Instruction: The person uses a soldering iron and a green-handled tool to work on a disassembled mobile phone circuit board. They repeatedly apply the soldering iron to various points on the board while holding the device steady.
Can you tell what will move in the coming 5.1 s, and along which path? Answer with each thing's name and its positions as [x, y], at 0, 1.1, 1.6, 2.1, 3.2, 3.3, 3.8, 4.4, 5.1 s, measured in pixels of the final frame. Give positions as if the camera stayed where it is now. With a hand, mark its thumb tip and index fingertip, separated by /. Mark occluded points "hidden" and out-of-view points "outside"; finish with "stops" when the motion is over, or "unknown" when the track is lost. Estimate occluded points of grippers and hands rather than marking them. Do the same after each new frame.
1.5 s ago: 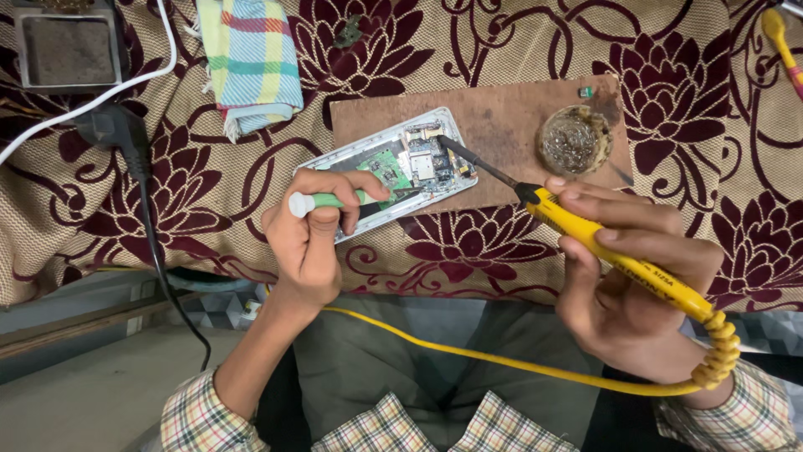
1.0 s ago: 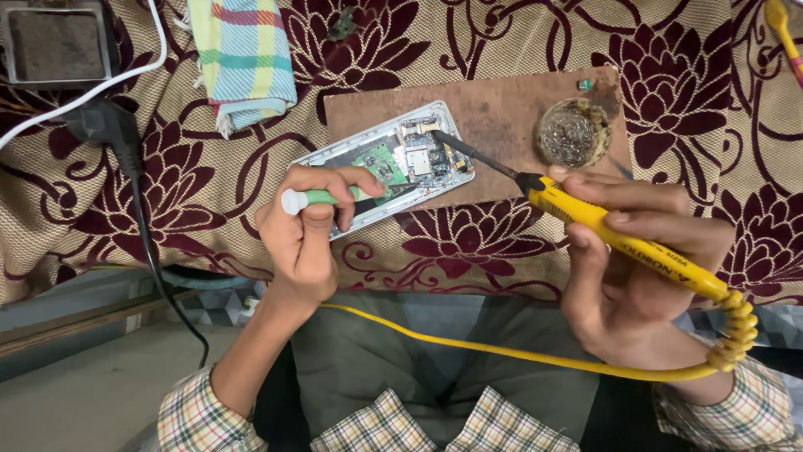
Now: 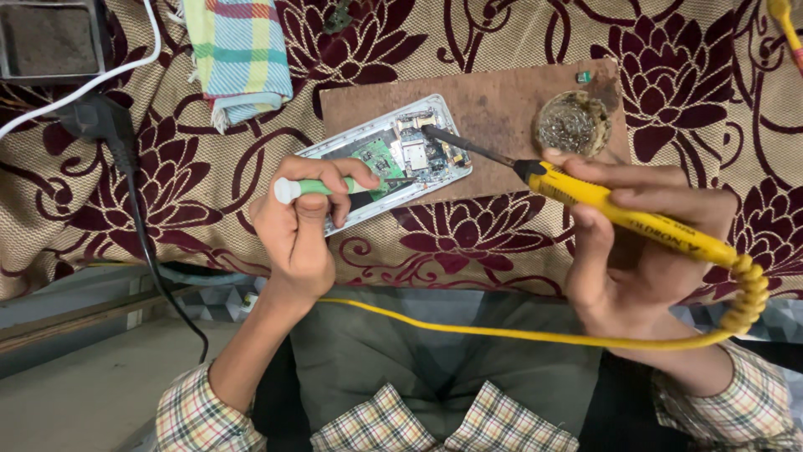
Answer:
yellow soldering iron: [605, 205] [615, 192] [622, 204] [738, 182] [616, 226] [609, 221] [614, 198] [623, 183] [618, 173]
right hand: [581, 202]/[621, 193] [597, 186]/[643, 175] [608, 206]/[652, 200] [755, 217]/[737, 186] [605, 221]/[681, 216] [601, 227]/[698, 235] [612, 198]/[651, 181] [618, 178]/[641, 170] [624, 175]/[637, 154]

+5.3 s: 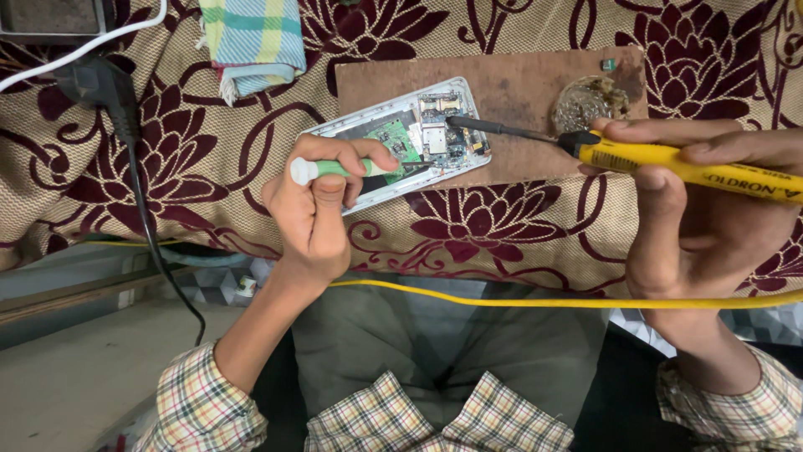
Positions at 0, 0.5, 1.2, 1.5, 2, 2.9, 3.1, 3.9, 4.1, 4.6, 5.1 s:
yellow soldering iron: [652, 159] [651, 160] [650, 162] [651, 164] [713, 175] [758, 160] [760, 159] [645, 177] [642, 176] [650, 86] [660, 55]
right hand: [658, 164]/[667, 144] [657, 167]/[659, 147] [650, 171]/[650, 155] [652, 163]/[664, 146] [708, 197]/[724, 186] [779, 245]/[801, 235] [779, 245]/[802, 235] [671, 185]/[697, 172] [667, 185]/[693, 169] [689, 78]/[698, 69] [697, 45]/[706, 28]

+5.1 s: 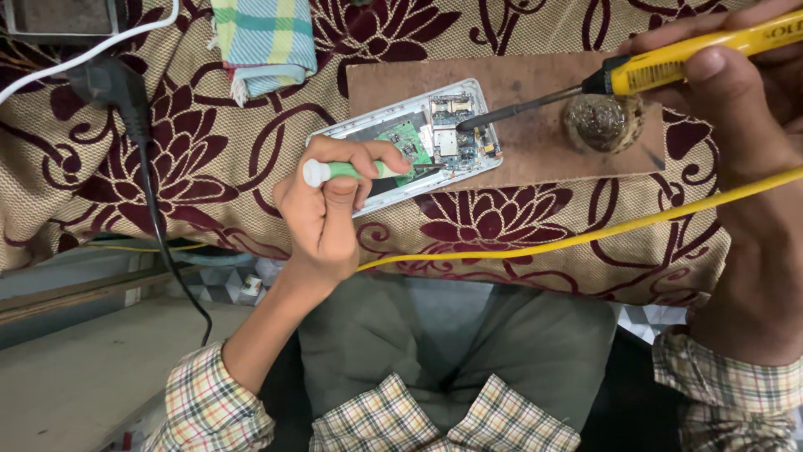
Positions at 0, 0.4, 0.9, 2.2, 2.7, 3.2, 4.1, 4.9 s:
yellow soldering iron: [671, 64] [672, 67] [678, 60] [696, 53] [696, 52] [700, 49] [696, 51] [694, 50]
right hand: [709, 55]/[717, 39] [695, 62]/[711, 38] [705, 58]/[735, 24] [716, 38]/[741, 10] [712, 41]/[731, 16] [714, 36]/[730, 13] [716, 40]/[736, 16] [712, 41]/[734, 31]

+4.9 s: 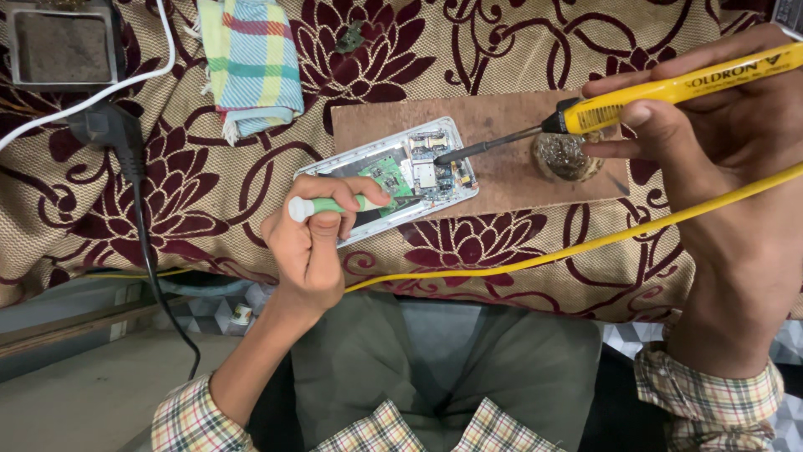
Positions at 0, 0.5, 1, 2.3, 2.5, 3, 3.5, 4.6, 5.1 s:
yellow soldering iron: [630, 103] [631, 103] [628, 103] [733, 121] [735, 129] [731, 127] [649, 152] [608, 172] [602, 172]
right hand: [643, 96]/[661, 88] [646, 91]/[660, 76] [646, 93]/[659, 77] [717, 81]/[703, 66] [715, 85]/[696, 71] [716, 93]/[685, 82] [679, 152]/[635, 139] [619, 170]/[625, 161] [610, 169]/[608, 160]

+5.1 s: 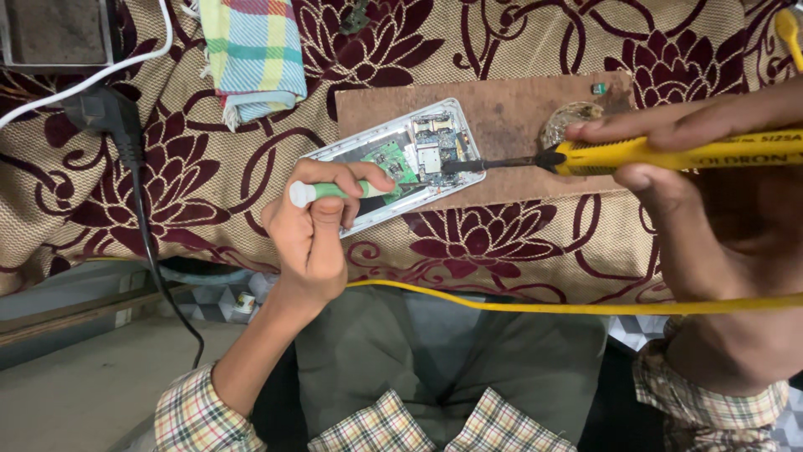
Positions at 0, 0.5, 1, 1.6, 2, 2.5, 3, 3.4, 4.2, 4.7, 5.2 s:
green-handled screwdriver: [336, 190] [337, 190] [337, 190] [336, 191] [338, 189] [335, 192] [339, 195] [359, 193] [342, 187] [343, 179] [338, 179]
left hand: [332, 191]/[354, 190] [333, 191]/[355, 187] [334, 195]/[355, 188] [333, 195]/[355, 188] [335, 192]/[353, 188] [328, 199]/[347, 188] [332, 197]/[344, 190] [358, 199]/[357, 201] [364, 188]/[348, 180] [346, 184]/[294, 169] [333, 181]/[272, 185]
right hand: [636, 152]/[635, 141] [631, 157]/[611, 137] [650, 167]/[620, 154] [645, 163]/[627, 136] [644, 162]/[612, 140] [654, 172]/[615, 159] [661, 175]/[619, 161] [660, 172]/[621, 155] [661, 167]/[630, 160] [647, 158]/[651, 146] [656, 158]/[663, 137]

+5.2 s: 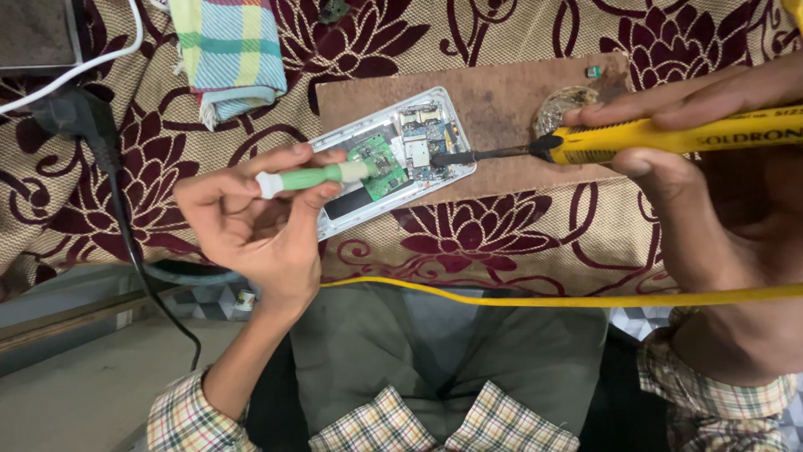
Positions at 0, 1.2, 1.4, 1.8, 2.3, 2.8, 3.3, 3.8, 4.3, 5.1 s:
yellow soldering iron: [622, 141] [623, 146] [625, 145] [682, 116] [780, 74] [732, 89] [642, 92] [643, 96] [632, 105] [629, 114]
green-handled screwdriver: [320, 176] [324, 184] [323, 188] [326, 187] [322, 184] [330, 182] [333, 184] [333, 181] [336, 182] [339, 151]
left hand: [315, 178]/[251, 184] [314, 180]/[260, 195] [303, 181]/[258, 200] [306, 182]/[260, 203] [301, 176]/[255, 196] [318, 182]/[260, 195] [326, 182]/[267, 195] [321, 179]/[268, 192] [318, 181]/[269, 195] [331, 153]/[272, 147]
right hand: [647, 143]/[653, 120] [641, 150]/[642, 132] [625, 131]/[636, 107] [704, 103]/[674, 89] [720, 106]/[679, 91] [704, 105]/[657, 88] [679, 93]/[641, 72] [675, 76]/[619, 66] [671, 112]/[646, 104] [659, 121]/[672, 101]

